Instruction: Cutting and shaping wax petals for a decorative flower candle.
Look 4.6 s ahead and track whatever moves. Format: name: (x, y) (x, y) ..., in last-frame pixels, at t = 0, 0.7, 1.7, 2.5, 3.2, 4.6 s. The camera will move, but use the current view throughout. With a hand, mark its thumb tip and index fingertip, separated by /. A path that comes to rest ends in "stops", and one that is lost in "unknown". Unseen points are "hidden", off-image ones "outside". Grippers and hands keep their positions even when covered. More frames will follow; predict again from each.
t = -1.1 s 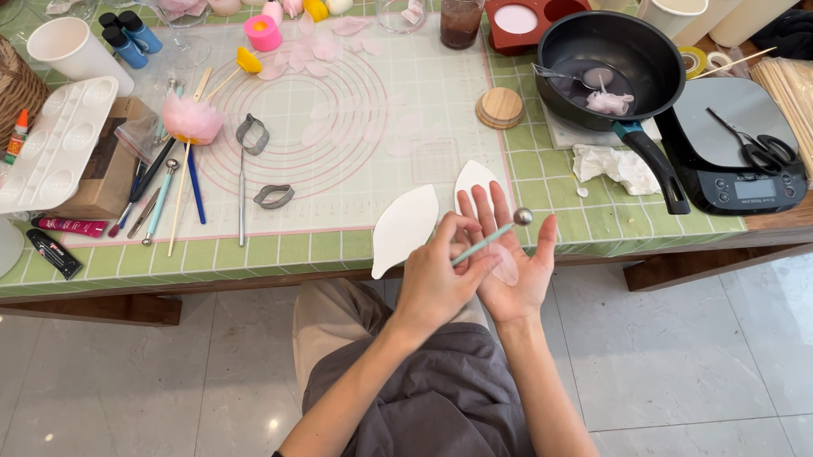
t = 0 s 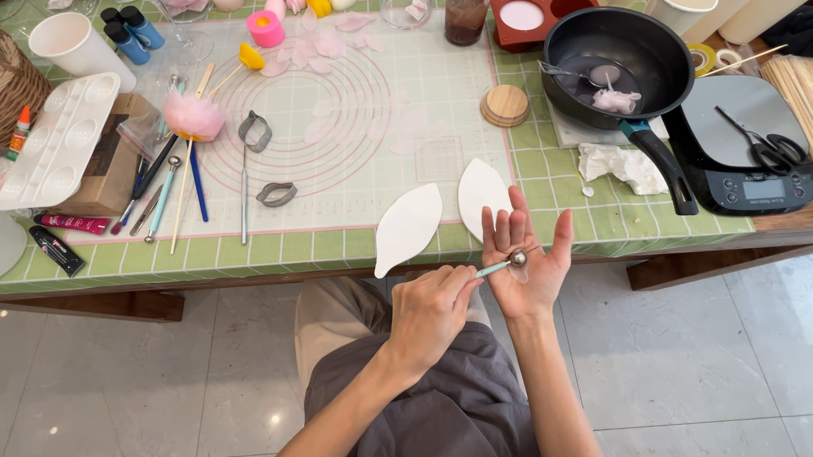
teal-handled metal ball tool: (480, 273) (476, 268) (469, 255) (452, 244) (453, 259) (464, 264)
pale pink wax petal: (518, 269) (512, 249) (505, 248) (496, 243) stops
left hand: (479, 280)/(470, 277) (471, 276)/(468, 267) (470, 262)/(457, 261) (447, 248)/(445, 249) (456, 262)/(445, 262) (467, 269)/(454, 267)
right hand: (574, 212)/(514, 192) (559, 212)/(512, 190) (539, 215)/(493, 193) (498, 257)/(485, 197) (504, 227)/(484, 196) (540, 215)/(485, 207)

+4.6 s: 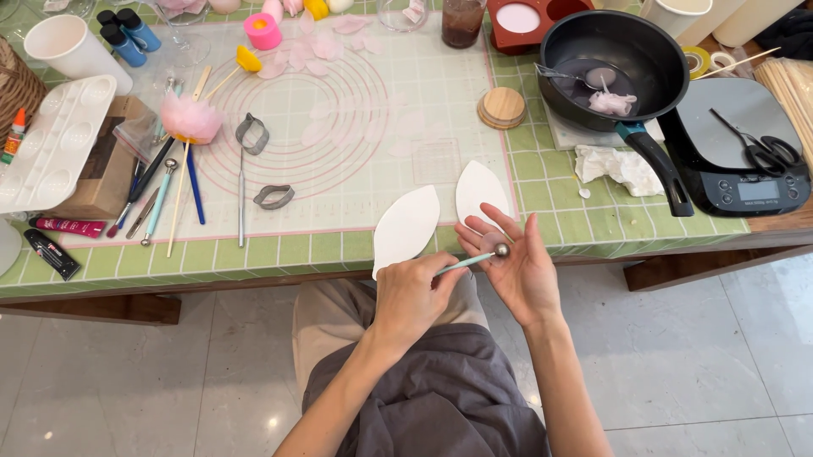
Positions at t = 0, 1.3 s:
teal-handled metal ball tool: (462, 264) (355, 207)
pale pink wax petal: (495, 246) (441, 247)
left hand: (465, 269)/(453, 266) (427, 241)/(425, 234)
right hand: (538, 214)/(483, 207) (462, 222)/(426, 213)

